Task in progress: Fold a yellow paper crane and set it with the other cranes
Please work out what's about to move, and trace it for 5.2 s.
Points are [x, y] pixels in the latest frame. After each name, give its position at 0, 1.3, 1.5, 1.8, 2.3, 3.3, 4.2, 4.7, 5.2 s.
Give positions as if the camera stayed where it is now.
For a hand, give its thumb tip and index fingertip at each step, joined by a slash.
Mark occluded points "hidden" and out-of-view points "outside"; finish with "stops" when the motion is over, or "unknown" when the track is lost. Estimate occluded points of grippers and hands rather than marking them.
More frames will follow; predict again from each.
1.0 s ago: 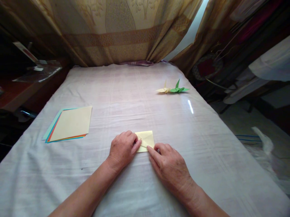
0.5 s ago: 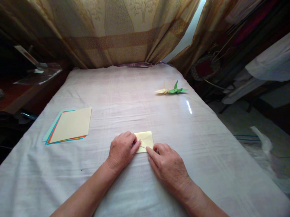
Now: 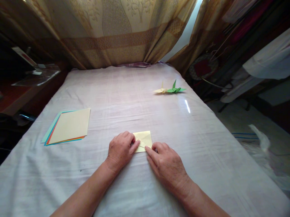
folded yellow origami paper: [142, 141] [142, 142] [142, 142] [143, 141] [142, 142] [140, 145] [139, 145] [141, 144] [139, 151]
left hand: [137, 141]/[133, 144] [136, 140]/[132, 143] [135, 140]/[132, 143] [137, 140]/[132, 143] [135, 139]/[132, 142] [130, 142]/[133, 138] [129, 146]/[132, 136] [131, 146]/[134, 147] [128, 149]/[131, 146]
right hand: [149, 155]/[145, 149] [154, 154]/[152, 154] [155, 154]/[152, 154] [154, 154]/[152, 154] [154, 153]/[150, 152] [150, 148]/[146, 148] [150, 152]/[141, 148] [152, 138]/[144, 133] [153, 150]/[143, 147]

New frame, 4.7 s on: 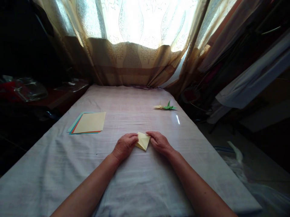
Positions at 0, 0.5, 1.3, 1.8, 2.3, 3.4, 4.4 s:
folded yellow origami paper: [143, 141] [141, 145] [141, 146] [135, 134] stops
left hand: [136, 141]/[138, 142] [134, 142]/[136, 140] [135, 145]/[139, 145] [136, 149]/[136, 137] [136, 152]/[135, 138] [135, 152]/[135, 140] [139, 148]/[137, 138]
right hand: [151, 138]/[146, 134] [152, 146]/[144, 143] [148, 143]/[147, 144] [137, 127]/[134, 127] [138, 134]/[140, 136] [143, 132]/[144, 136] [136, 128]/[132, 128]

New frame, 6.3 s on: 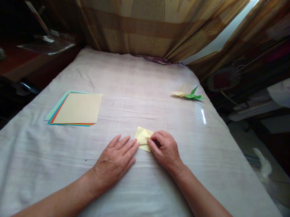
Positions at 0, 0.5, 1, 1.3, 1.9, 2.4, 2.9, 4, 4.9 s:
left hand: [135, 156]/[140, 146] [136, 157]/[140, 146] [136, 156]/[140, 146] [136, 157]/[140, 146] [136, 156]/[140, 146] [135, 156]/[138, 146] [134, 156]/[137, 147] [132, 156]/[135, 148] [137, 148]/[141, 143]
right hand: [150, 139]/[151, 143] [149, 139]/[150, 143] [149, 139]/[151, 143] [151, 139]/[150, 139] [145, 141]/[149, 140] [151, 140]/[153, 141] [138, 156]/[133, 140] [143, 157]/[144, 137] [159, 146]/[152, 132]

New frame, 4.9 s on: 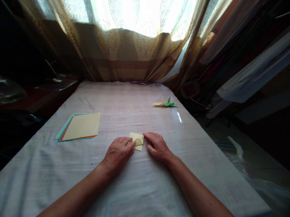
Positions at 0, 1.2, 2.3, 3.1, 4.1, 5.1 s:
left hand: [132, 149]/[135, 144] [136, 149]/[140, 144] [135, 155]/[135, 152] [135, 150]/[134, 152] [134, 149]/[133, 150] [131, 150]/[132, 147]
right hand: [150, 145]/[142, 135] [146, 144]/[142, 144] [142, 152]/[139, 151] [143, 147]/[144, 150] [141, 147]/[143, 147] [143, 147]/[142, 145]

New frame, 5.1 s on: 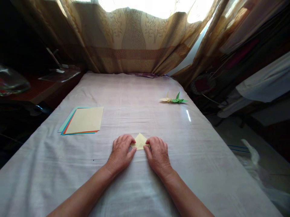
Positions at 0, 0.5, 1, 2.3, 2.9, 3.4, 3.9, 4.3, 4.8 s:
left hand: [134, 148]/[136, 146] [129, 144]/[133, 141] [131, 145]/[130, 129] [136, 148]/[136, 145] [134, 148]/[134, 149] [132, 146]/[131, 148] stops
right hand: [147, 146]/[146, 145] [143, 149]/[141, 146] [148, 145]/[149, 147] [147, 152]/[144, 147] [145, 146]/[144, 147] [145, 143]/[146, 147] stops

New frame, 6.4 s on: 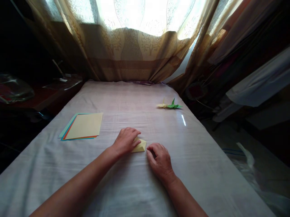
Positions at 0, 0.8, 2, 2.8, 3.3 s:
folded yellow origami paper: [139, 146] [136, 139] [139, 151] stops
left hand: [139, 141]/[141, 135] [131, 142]/[133, 134] [137, 157]/[138, 153] [136, 160]/[140, 155] [135, 165]/[140, 159]
right hand: [149, 150]/[148, 151] [142, 152]/[142, 139] [146, 152]/[144, 153] [147, 149]/[144, 152] [146, 150]/[144, 152]

